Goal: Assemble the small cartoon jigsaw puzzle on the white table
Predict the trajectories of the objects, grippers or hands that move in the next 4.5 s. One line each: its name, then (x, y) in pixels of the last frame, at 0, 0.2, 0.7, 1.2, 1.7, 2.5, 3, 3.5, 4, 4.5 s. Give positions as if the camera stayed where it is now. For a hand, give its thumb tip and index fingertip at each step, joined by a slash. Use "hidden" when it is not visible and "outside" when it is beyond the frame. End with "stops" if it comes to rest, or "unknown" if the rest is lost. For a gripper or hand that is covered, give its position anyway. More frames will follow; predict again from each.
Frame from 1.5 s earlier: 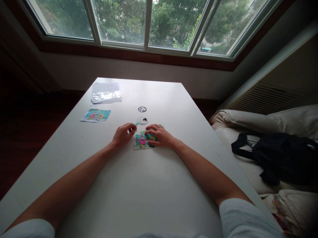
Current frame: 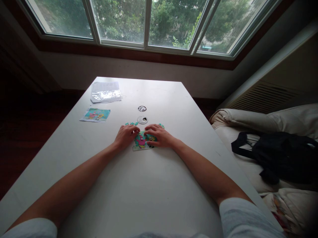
small turquoise puzzle piece: (138, 133) (138, 133) (138, 133) (136, 130) (137, 131) (144, 133) (151, 129) (151, 131) (152, 132) hidden
left hand: (137, 132)/(139, 132) (137, 132)/(140, 132) (136, 134)/(140, 133) (135, 130)/(139, 129) (136, 130)/(138, 129) (142, 134)/(140, 135) (144, 140)/(145, 138) (144, 144)/(149, 139) stops
right hand: (148, 143)/(144, 135) (148, 143)/(144, 135) (148, 143)/(144, 135) (148, 143)/(144, 135) (153, 128)/(151, 129) (148, 133)/(146, 130) (152, 128)/(152, 128) (153, 131)/(154, 131) (153, 131)/(152, 130) (153, 129)/(151, 129)

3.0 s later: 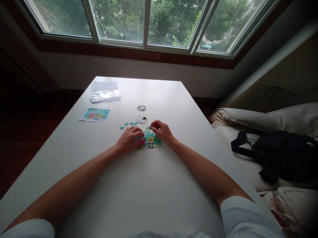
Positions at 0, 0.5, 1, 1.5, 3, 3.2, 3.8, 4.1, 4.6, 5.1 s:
left hand: (143, 139)/(144, 138) (144, 144)/(149, 139) (144, 144)/(149, 139) (144, 142)/(149, 138) (130, 128)/(134, 127) (129, 128)/(133, 127) (130, 130)/(134, 128) stops
right hand: (151, 128)/(151, 127) (153, 131)/(153, 131) (153, 130)/(152, 130) (153, 128)/(151, 128) (152, 131)/(148, 131) (153, 128)/(151, 128) (156, 126)/(152, 124) (167, 121)/(161, 119) (165, 124)/(164, 123) (164, 125)/(162, 124)

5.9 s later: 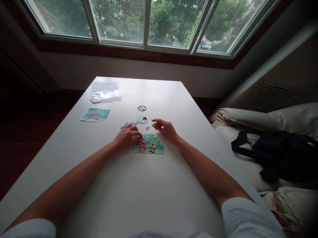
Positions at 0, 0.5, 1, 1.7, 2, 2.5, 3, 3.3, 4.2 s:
small turquoise puzzle piece: (154, 126) (147, 134) (146, 137) (147, 137) (147, 137) (147, 137) (147, 137) (147, 137) hidden
small turquoise puzzle piece: (134, 129) (134, 129) (134, 129) (134, 129) (134, 129) (134, 129) (134, 129) (136, 132) (137, 136)
left hand: (141, 139)/(142, 138) (145, 142)/(141, 139) (144, 141)/(139, 140) (144, 141)/(138, 140) (144, 141)/(138, 141) (144, 141)/(139, 141) (132, 131)/(134, 132) (132, 132)/(135, 132) (136, 139)/(137, 136)
right hand: (156, 125)/(152, 122) (148, 133)/(145, 132) (149, 135)/(146, 136) stops

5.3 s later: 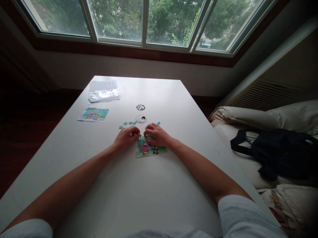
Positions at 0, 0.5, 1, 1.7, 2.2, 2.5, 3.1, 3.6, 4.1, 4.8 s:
small turquoise puzzle piece: (146, 127) (146, 127) (146, 127) (146, 127) (146, 127) (147, 128) (150, 129) (148, 131) (143, 134) (134, 131)
right hand: (147, 139)/(145, 137) (147, 139)/(145, 137) (147, 139)/(145, 137) (149, 133)/(148, 132) (153, 128)/(150, 124) (151, 129)/(148, 127) (151, 129)/(151, 128) (150, 130)/(148, 131) (145, 133)/(146, 133) (145, 138)/(145, 138)

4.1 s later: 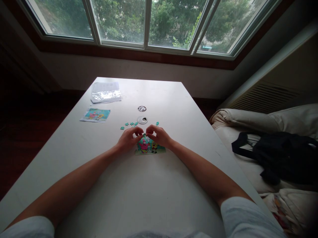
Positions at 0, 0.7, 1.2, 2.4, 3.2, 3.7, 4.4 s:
small turquoise puzzle piece: (145, 135) (135, 132) (136, 134) (137, 135) (138, 136) hidden hidden
left hand: (142, 136)/(143, 134) (135, 132)/(137, 132) (136, 133)/(136, 134) (136, 134)/(137, 135) (138, 135)/(138, 135) (136, 133)/(138, 133) (134, 132)/(137, 132)
right hand: (147, 135)/(148, 134) (147, 140)/(146, 139) (147, 138)/(146, 137) (147, 138)/(146, 137) (147, 138)/(146, 137) (150, 132)/(149, 133) (158, 126)/(157, 125)

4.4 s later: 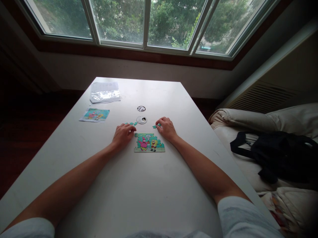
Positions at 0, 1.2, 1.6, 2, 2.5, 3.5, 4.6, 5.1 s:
small turquoise puzzle piece: (155, 127) (155, 127) (155, 127) (155, 127) (154, 128) (152, 127) (145, 132) (138, 131)
left hand: (133, 132)/(136, 132) (139, 136)/(141, 136) (140, 138)/(142, 136) (133, 131)/(138, 131) (132, 130)/(137, 131) (128, 128)/(132, 128) (143, 136)/(144, 134) (135, 131)/(139, 129)
right hand: (157, 125)/(156, 125) (155, 127)/(154, 126) (154, 128)/(155, 127) (153, 127)/(155, 126) (154, 128)/(154, 127) (155, 126)/(150, 125) (145, 136)/(148, 135) (151, 129)/(150, 128)

